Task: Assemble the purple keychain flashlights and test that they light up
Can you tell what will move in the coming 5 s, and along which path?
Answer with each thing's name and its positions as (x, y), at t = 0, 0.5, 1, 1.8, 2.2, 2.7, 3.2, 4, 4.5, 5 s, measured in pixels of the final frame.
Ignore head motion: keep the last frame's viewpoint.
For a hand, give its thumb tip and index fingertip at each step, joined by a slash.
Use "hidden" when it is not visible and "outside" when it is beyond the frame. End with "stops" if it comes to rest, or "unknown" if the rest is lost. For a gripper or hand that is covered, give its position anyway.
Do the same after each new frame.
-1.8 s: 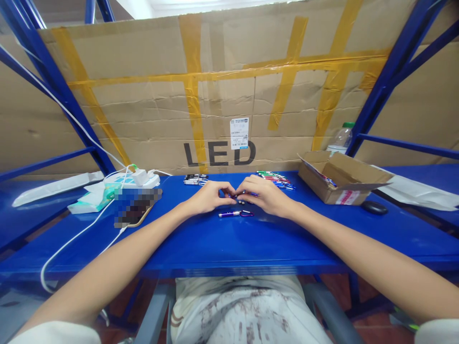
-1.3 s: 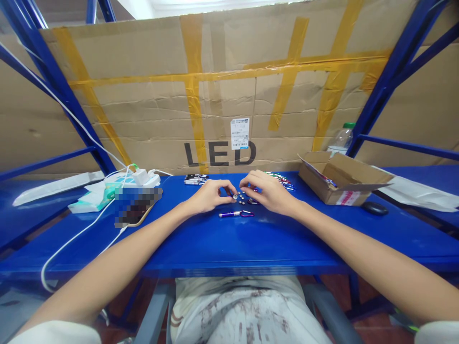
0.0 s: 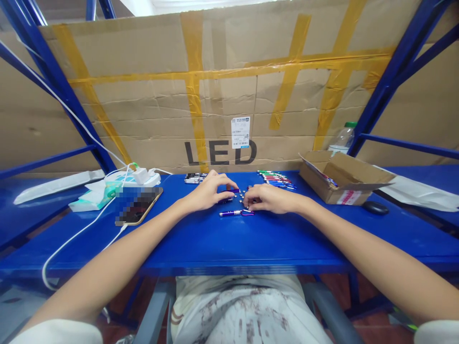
left hand: (235, 195)/(237, 190) (238, 203)/(238, 198) (237, 204)/(237, 199) (237, 203)/(236, 200) (236, 204)/(237, 200) (236, 204)/(238, 202) (236, 203)/(239, 201) (238, 203)/(233, 204) (232, 191)/(235, 188) (239, 192)/(235, 189)
right hand: (249, 209)/(249, 210) (246, 191)/(248, 193) (241, 197)/(238, 200) (240, 198)/(239, 204) (245, 191)/(241, 194) (245, 202)/(238, 203) (246, 202)/(244, 205) (246, 201)/(243, 203) (242, 208)/(239, 209) (245, 195)/(244, 197)

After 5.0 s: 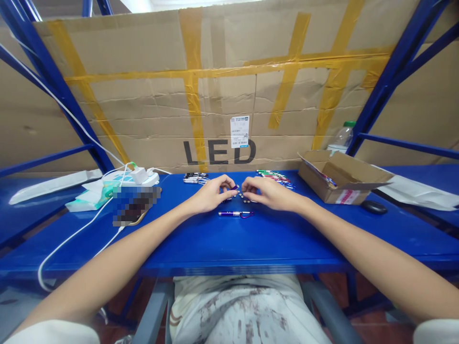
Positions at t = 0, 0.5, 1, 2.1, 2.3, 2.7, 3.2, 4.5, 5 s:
left hand: (238, 192)/(234, 189) (244, 207)/(237, 198) (245, 207)/(238, 201) (239, 200)/(236, 197) (240, 203)/(236, 200) stops

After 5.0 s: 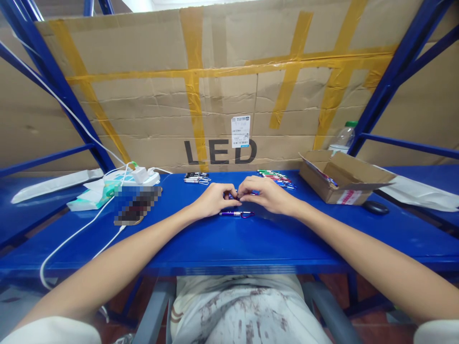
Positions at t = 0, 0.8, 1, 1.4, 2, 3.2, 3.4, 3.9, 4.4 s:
purple flashlight body: (234, 196) (235, 190) (235, 189) (236, 191) (235, 188) (235, 188) (235, 187) (229, 188) (235, 187)
purple end cap with keychain clip: hidden hidden hidden (254, 199) (254, 199) (254, 199) (254, 199) (250, 193) (244, 186)
left hand: (242, 204)/(235, 202) (239, 196)/(237, 185) (238, 195)/(237, 186) (239, 196)/(238, 191) (241, 183)/(234, 196) (239, 191)/(236, 190) (238, 187)/(236, 187) (239, 179)/(235, 185) (242, 187)/(240, 192)
right hand: (240, 197)/(242, 201) (252, 190)/(248, 192) (252, 197)/(253, 199) (244, 184)/(245, 186) (246, 189)/(244, 194) (238, 187)/(243, 193) (244, 186)/(249, 190) (253, 201)/(258, 203) (247, 187)/(241, 187)

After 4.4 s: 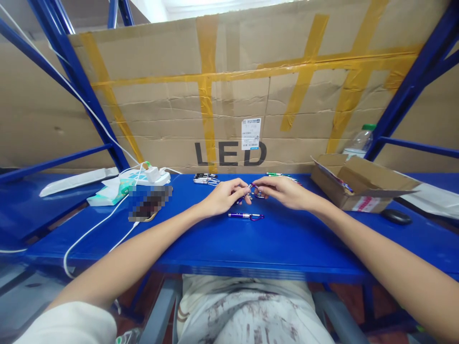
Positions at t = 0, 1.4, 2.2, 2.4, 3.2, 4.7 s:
purple flashlight body: (245, 188) (244, 182) (243, 211) stops
purple flashlight body: (238, 203) (238, 203) (235, 199) (234, 198) (240, 194) (243, 196)
purple end cap with keychain clip: (255, 188) (255, 182) (257, 209) stops
left hand: (253, 189)/(250, 194) (245, 186)/(245, 184) (248, 210)/(243, 211) (242, 201)/(240, 200) (243, 197)/(242, 195) (250, 205)/(248, 200)
right hand: (257, 189)/(251, 189) (257, 187)/(247, 182) (265, 204)/(265, 211) (260, 195)/(253, 197) (252, 202)/(253, 206) (250, 194)/(251, 196)

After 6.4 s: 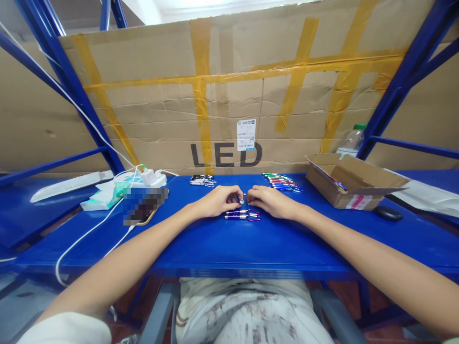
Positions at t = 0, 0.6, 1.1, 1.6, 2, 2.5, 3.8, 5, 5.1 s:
left hand: (241, 205)/(242, 202) (243, 205)/(243, 200) (245, 205)/(244, 202) (246, 205)/(244, 202) (244, 205)/(245, 201) (243, 203)/(244, 199) (244, 199)/(246, 196) (244, 195)/(243, 195) (245, 195)/(243, 194)
right hand: (251, 202)/(249, 205) (249, 195)/(250, 197) (248, 195)/(247, 196) (247, 197)/(247, 199) (253, 201)/(249, 202) (251, 195)/(252, 197) (251, 190)/(247, 189) (246, 193)/(250, 193) (246, 192)/(250, 193)

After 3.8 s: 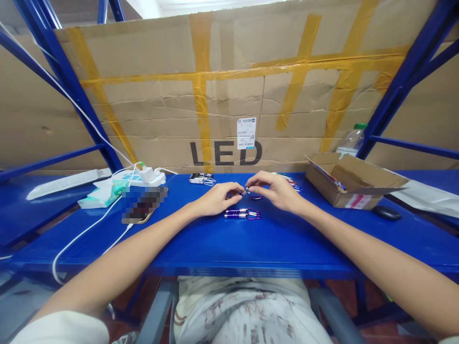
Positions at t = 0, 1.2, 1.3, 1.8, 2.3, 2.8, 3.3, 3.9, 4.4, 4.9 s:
purple flashlight body: (240, 193) (240, 192) (241, 191) (239, 190) (242, 191) (243, 191) (242, 186) (243, 185) (239, 183) (238, 208)
purple end cap with keychain clip: hidden hidden hidden (256, 194) (250, 190) (250, 190) (250, 183) (249, 182) (248, 183) (251, 207)
left hand: (243, 197)/(246, 195) (244, 194)/(242, 194) (244, 193)/(242, 193) (242, 190)/(241, 190) (244, 192)/(243, 194) (246, 194)/(245, 194) (248, 191)/(246, 191) (247, 189)/(246, 189) (242, 184)/(242, 185) (244, 207)/(242, 207)
right hand: (251, 188)/(247, 188) (245, 192)/(250, 192) (246, 191)/(250, 192) (255, 196)/(258, 195) (253, 192)/(248, 189) (248, 193)/(243, 194) (251, 186)/(248, 190) (253, 187)/(246, 186) (250, 188)/(245, 189) (258, 199)/(252, 206)

